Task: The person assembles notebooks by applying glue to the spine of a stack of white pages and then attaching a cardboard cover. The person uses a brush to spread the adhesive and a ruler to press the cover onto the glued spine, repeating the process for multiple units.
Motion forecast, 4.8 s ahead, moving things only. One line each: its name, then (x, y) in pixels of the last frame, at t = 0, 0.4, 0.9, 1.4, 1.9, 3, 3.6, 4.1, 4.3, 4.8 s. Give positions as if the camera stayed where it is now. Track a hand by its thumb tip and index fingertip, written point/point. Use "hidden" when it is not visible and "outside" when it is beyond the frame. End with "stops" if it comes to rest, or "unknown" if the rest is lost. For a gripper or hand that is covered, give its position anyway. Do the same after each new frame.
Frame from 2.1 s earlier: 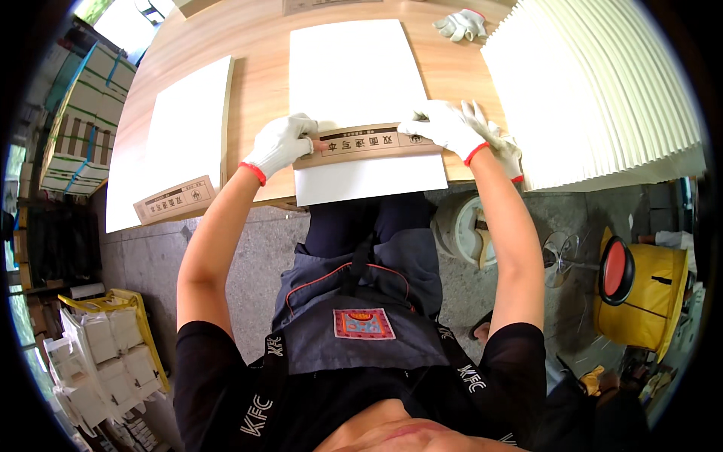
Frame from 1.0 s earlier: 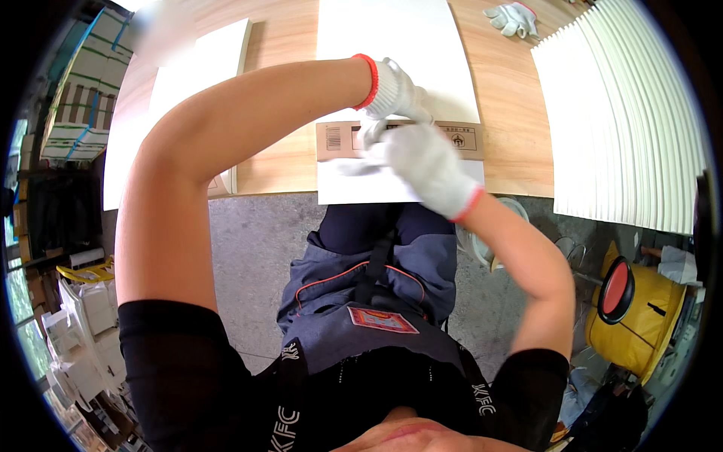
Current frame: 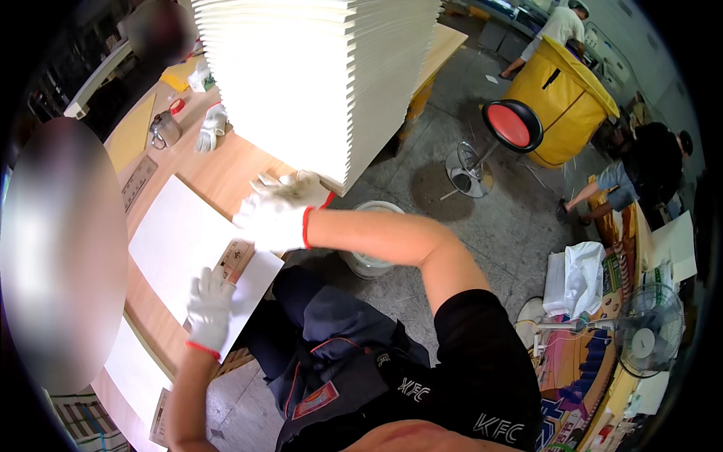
white paper pad: (186, 246) (187, 250) (178, 243) (158, 302) (142, 373) (131, 371) stops
brown printed cover strip: (226, 271) (217, 288) (216, 269) (195, 352) (179, 402) hidden hidden hidden hidden hidden
left hand: (223, 298)/(232, 267) (193, 345)/(202, 327) (187, 311)/(193, 308) (176, 378)/(168, 370) (160, 427)/(163, 429) (159, 170)/(133, 95) outside outside outside outside
right hand: (260, 240)/(243, 230) (258, 252)/(241, 256) (229, 194)/(237, 186) (194, 249)/(190, 241) (156, 351)/(163, 338) (225, 368)/(222, 354) (263, 337)/(259, 324) (279, 326)/(275, 316) (285, 324)/(280, 315) (292, 321)/(290, 314)

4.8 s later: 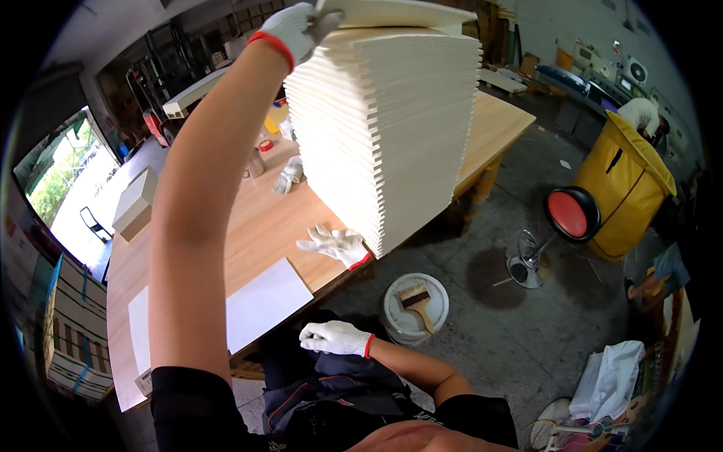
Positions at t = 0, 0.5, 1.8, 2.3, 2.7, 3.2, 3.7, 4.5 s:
white paper pad: (384, 12) (226, 183) (238, 269) (239, 268) (238, 269) (239, 268) (237, 267) (232, 265)
brown printed cover strip: (265, 303) (265, 303) (272, 320) (272, 319) (271, 320) (271, 320) (270, 319) (257, 299)
left hand: (311, 7)/(319, 13) (157, 232)/(165, 215) (245, 343)/(226, 332) (243, 343)/(228, 333) (243, 342)/(227, 337) (242, 343)/(227, 334) (244, 342)/(224, 321) (235, 317)/(236, 318)
right hand: (305, 344)/(307, 340) (321, 202)/(299, 230) (303, 289)/(308, 259) (305, 290)/(310, 260) (307, 290)/(310, 260) (305, 290)/(310, 261) (304, 288)/(310, 255) (276, 276)/(288, 270)

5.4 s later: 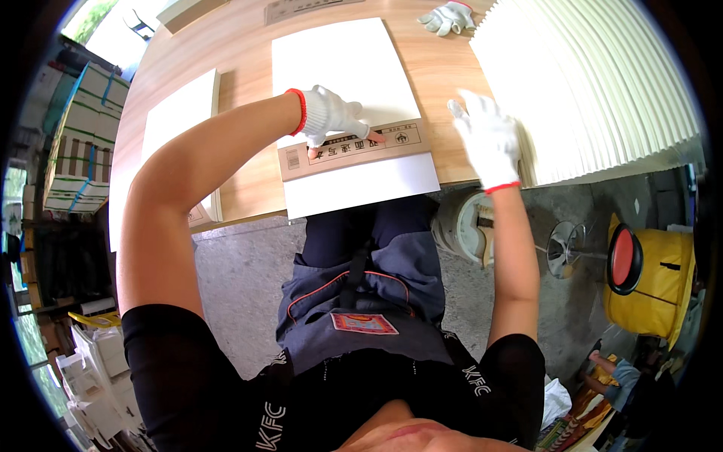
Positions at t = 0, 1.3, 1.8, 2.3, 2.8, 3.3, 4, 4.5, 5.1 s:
white paper pad: (342, 88) (343, 86) (345, 87) (330, 87) (172, 150) (179, 160) (164, 162) stops
brown printed cover strip: (355, 149) (371, 142) (356, 147) (354, 131) (192, 214) (192, 208) (167, 225) stops
loose white glove with red cuff: hidden (478, 149) (496, 148) stops
left hand: (303, 148)/(370, 143) (356, 147)/(380, 141) (284, 170)/(299, 166) (281, 143)/(290, 139) (148, 215)/(145, 197) (153, 209)/(153, 203) (236, 55)/outside unknown
right hand: (458, 117)/(460, 94) (469, 138)/(446, 111) (438, 149)/(422, 142) (420, 69)/(404, 80) (265, 111)/(265, 95) (218, 149)/(238, 142) (245, 186)/(256, 162) (370, 207)/(375, 194) (386, 215)/(388, 206)

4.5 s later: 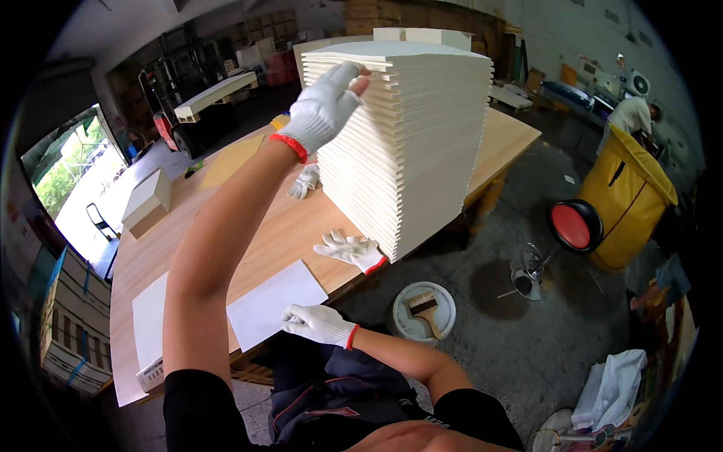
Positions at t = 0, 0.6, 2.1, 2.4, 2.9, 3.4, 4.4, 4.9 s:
white paper pad: (395, 50) (411, 50) (274, 111) (266, 276) (254, 268) (250, 269) stops
brown printed cover strip: (276, 303) (276, 303) (276, 303) (276, 303) (276, 303) (278, 319) (274, 317) (277, 312)
left hand: (364, 86)/(360, 70) (338, 77)/(346, 62) (189, 162)/(205, 162) (218, 297)/(226, 296) (238, 313)/(225, 306) (255, 344)/(233, 329) (269, 350)/(252, 322) (256, 332)/(254, 319)
right hand: (286, 327)/(290, 320) (305, 331)/(307, 327) (327, 266)/(319, 271) (305, 225)/(305, 245) (303, 257)/(313, 252) (318, 292)/(321, 265) (316, 293)/(320, 260) (289, 279)/(309, 275)

